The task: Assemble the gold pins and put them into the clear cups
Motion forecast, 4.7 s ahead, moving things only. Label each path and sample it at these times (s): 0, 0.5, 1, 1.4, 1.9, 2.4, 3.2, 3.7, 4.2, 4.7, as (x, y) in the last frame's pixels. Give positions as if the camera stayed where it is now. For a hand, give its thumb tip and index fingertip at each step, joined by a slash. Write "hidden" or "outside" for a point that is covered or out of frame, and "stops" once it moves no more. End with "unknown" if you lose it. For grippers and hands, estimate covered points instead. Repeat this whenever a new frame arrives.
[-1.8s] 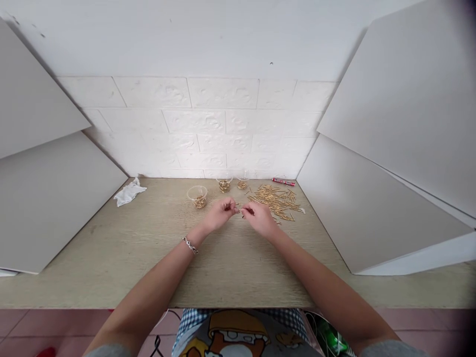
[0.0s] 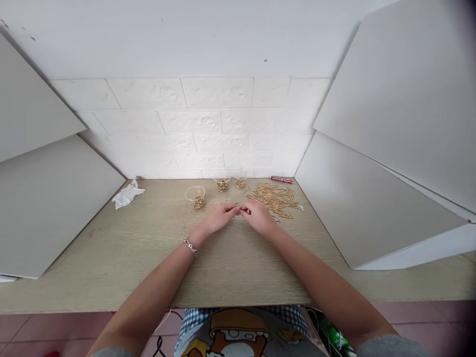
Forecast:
left hand: (240, 209)/(238, 218) (240, 213)/(241, 218) (240, 214)/(240, 220) (238, 215)/(242, 215) (236, 212)/(241, 213) (228, 213)/(239, 205) (224, 207)/(234, 208) (206, 194)/(201, 204) (217, 194)/(213, 201) (231, 206)/(231, 214)
right hand: (240, 211)/(239, 215) (239, 205)/(239, 207) (240, 205)/(245, 214) (241, 209)/(242, 216) (240, 210)/(241, 216) (241, 211)/(242, 216) (245, 206)/(245, 210) (270, 198)/(270, 203) (247, 201)/(242, 199) (235, 200)/(234, 204)

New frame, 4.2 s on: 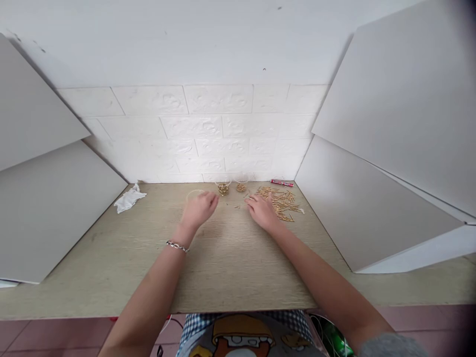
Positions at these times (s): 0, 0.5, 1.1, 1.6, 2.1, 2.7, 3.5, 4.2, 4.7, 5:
left hand: (218, 198)/(215, 204) (232, 210)/(232, 218) (229, 203)/(232, 206) (231, 205)/(235, 207) (232, 206)/(236, 208) (238, 210)/(237, 213) (238, 210)/(238, 213) (241, 214)/(241, 219) stops
right hand: (248, 205)/(243, 203) (236, 204)/(235, 207) (231, 206)/(229, 208) (217, 184)/(219, 182) (212, 180)/(221, 188) unknown

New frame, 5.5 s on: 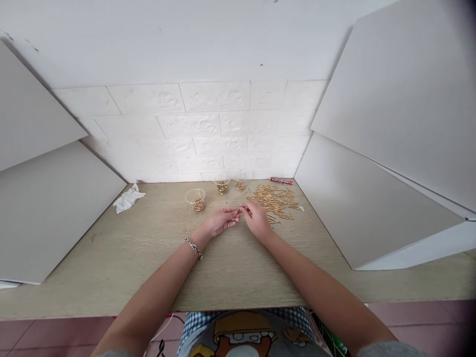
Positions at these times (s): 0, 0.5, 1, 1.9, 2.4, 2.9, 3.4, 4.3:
left hand: (240, 213)/(241, 214) (244, 217)/(242, 203) (242, 215)/(243, 212) (236, 206)/(235, 209) (241, 213)/(240, 205) (242, 209)/(241, 218) (242, 210)/(238, 214) (240, 209)/(240, 213)

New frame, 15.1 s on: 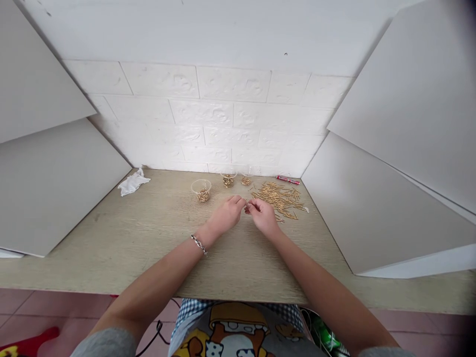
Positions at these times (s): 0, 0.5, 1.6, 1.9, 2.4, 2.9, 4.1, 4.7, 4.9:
gold pin: (247, 203) (245, 200) (235, 201) (236, 201) (243, 204) (242, 200) stops
left hand: (240, 207)/(245, 210) (242, 201)/(244, 206) (234, 194)/(236, 203) (234, 195)/(236, 204) (240, 209)/(243, 198) (238, 203)/(236, 188) (237, 199)/(232, 188) stops
right hand: (247, 205)/(245, 208) (249, 201)/(244, 197) (241, 207)/(242, 212) (241, 208)/(242, 212) (242, 204)/(239, 208) (245, 180)/(247, 171) (233, 181)/(243, 179) (237, 182)/(244, 181) (234, 178)/(245, 180)

